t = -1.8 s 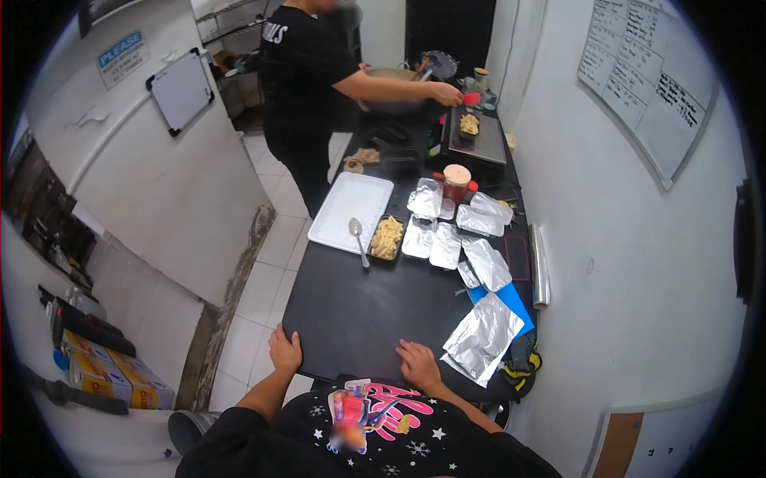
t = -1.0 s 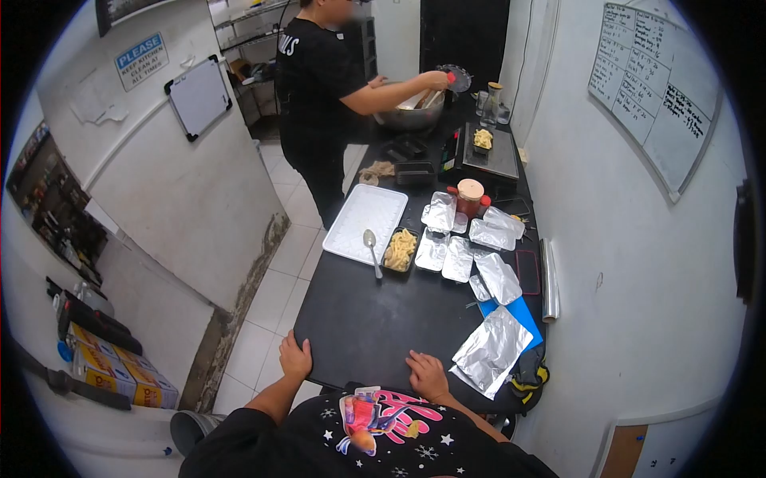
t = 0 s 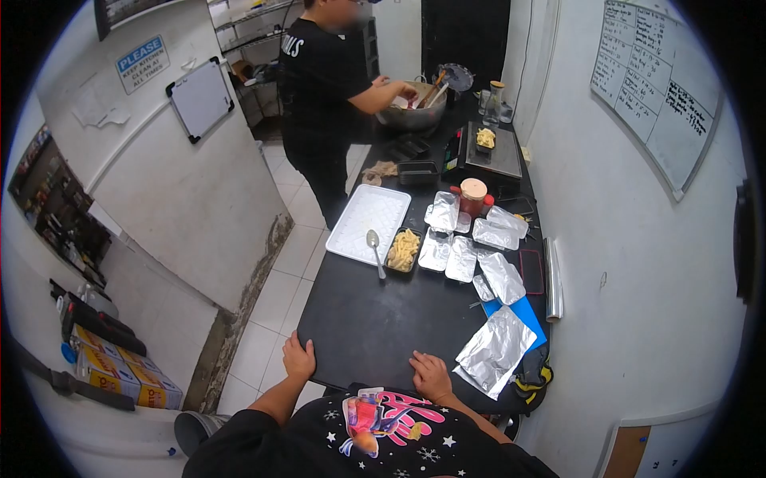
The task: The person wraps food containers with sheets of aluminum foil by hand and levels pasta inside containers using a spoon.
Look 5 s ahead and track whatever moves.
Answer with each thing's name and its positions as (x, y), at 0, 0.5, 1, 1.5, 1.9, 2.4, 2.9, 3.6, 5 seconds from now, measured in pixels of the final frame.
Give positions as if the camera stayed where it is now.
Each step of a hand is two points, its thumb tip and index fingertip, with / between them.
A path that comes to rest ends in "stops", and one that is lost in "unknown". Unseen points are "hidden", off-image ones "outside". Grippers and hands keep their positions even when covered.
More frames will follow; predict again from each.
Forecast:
metal spoon: (377, 252) (377, 252) (377, 252) (377, 252) (377, 252) (377, 252) (377, 252) (375, 249) (385, 332)
black rectangular container of pasta: (486, 141) (486, 141) (486, 141) (486, 141) (486, 141) (486, 141) (486, 141) (345, 293) (353, 326)
right hand: (417, 373)/(412, 361) (417, 373)/(412, 361) (417, 373)/(413, 361) (418, 372)/(413, 360) (417, 372)/(412, 360) (418, 366)/(413, 356) (395, 264)/(396, 263) (376, 251)/(379, 254) (398, 344)/(394, 337)

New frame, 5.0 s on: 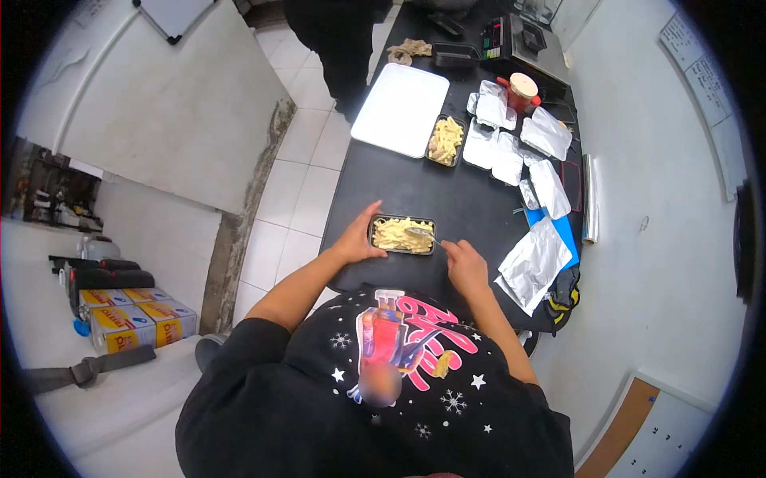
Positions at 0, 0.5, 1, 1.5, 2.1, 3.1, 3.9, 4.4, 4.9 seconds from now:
metal spoon: (433, 239) (428, 239) (426, 240) (418, 239) (433, 233) (413, 240) (425, 227) (432, 234) (426, 241)
right hand: (449, 254)/(444, 246) (445, 250)/(441, 242) (442, 254)/(438, 247) (430, 251)/(426, 245) (448, 250)/(444, 242) (426, 248)/(422, 243) (437, 244)/(433, 238) (448, 249)/(444, 245) (439, 253)/(434, 248)

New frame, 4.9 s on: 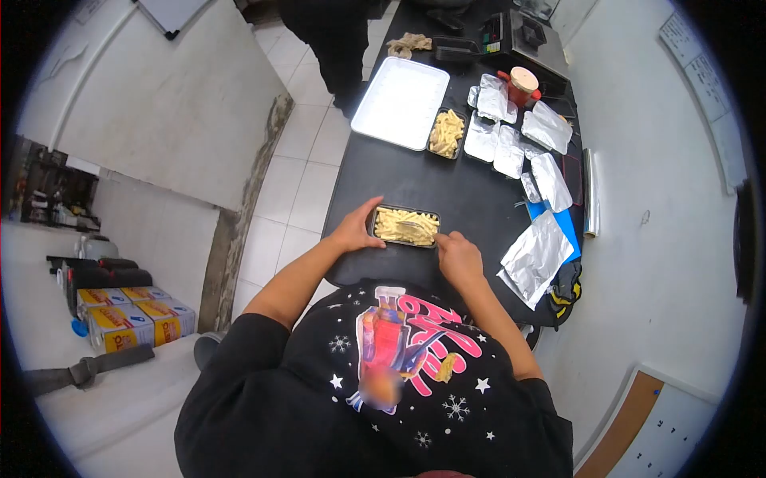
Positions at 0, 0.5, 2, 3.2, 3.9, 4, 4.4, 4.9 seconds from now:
metal spoon: (429, 234) (414, 241) (442, 236) (414, 220) (419, 230) (420, 234) (439, 227) (448, 226)
right hand: (442, 246)/(437, 240) (429, 248)/(425, 245) (456, 246)/(452, 242) (430, 233)/(424, 226) (434, 240)/(431, 238) (435, 243)/(432, 241) (453, 240)/(449, 236) (463, 243)/(460, 237)

